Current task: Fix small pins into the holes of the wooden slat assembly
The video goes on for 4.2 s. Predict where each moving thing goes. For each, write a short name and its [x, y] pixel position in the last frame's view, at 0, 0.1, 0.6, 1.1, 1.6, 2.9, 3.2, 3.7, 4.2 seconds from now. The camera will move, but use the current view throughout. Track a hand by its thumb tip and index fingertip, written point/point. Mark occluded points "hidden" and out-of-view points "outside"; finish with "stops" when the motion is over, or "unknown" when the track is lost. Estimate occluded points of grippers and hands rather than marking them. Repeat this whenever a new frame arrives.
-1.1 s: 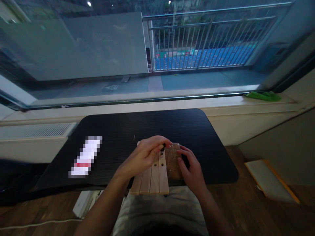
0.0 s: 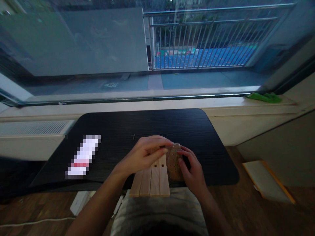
left hand: [167, 149]/[176, 146] [166, 147]/[173, 143] [166, 145]/[165, 139] [166, 144]/[165, 140] [166, 146]/[167, 141] [166, 144]/[169, 140] [164, 145]/[168, 140] [162, 145]/[170, 140] [166, 150]/[170, 145]

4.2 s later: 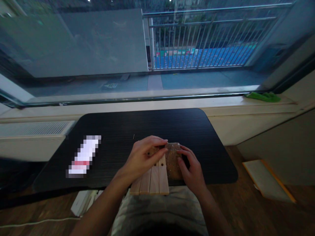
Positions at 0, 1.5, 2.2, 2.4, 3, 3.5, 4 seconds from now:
left hand: [166, 150]/[169, 144] [163, 147]/[170, 142] [160, 149]/[170, 145] [160, 149]/[171, 145] [158, 149]/[169, 146] [165, 149]/[170, 148] [166, 147]/[171, 142]

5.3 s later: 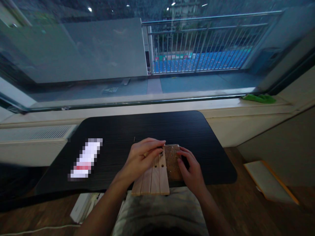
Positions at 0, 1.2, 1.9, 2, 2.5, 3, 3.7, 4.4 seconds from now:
left hand: [161, 149]/[167, 144] [163, 151]/[167, 144] [160, 148]/[166, 141] [160, 147]/[167, 140] [161, 148]/[166, 139] [160, 148]/[160, 137] [160, 148]/[163, 140] [159, 148]/[163, 139]

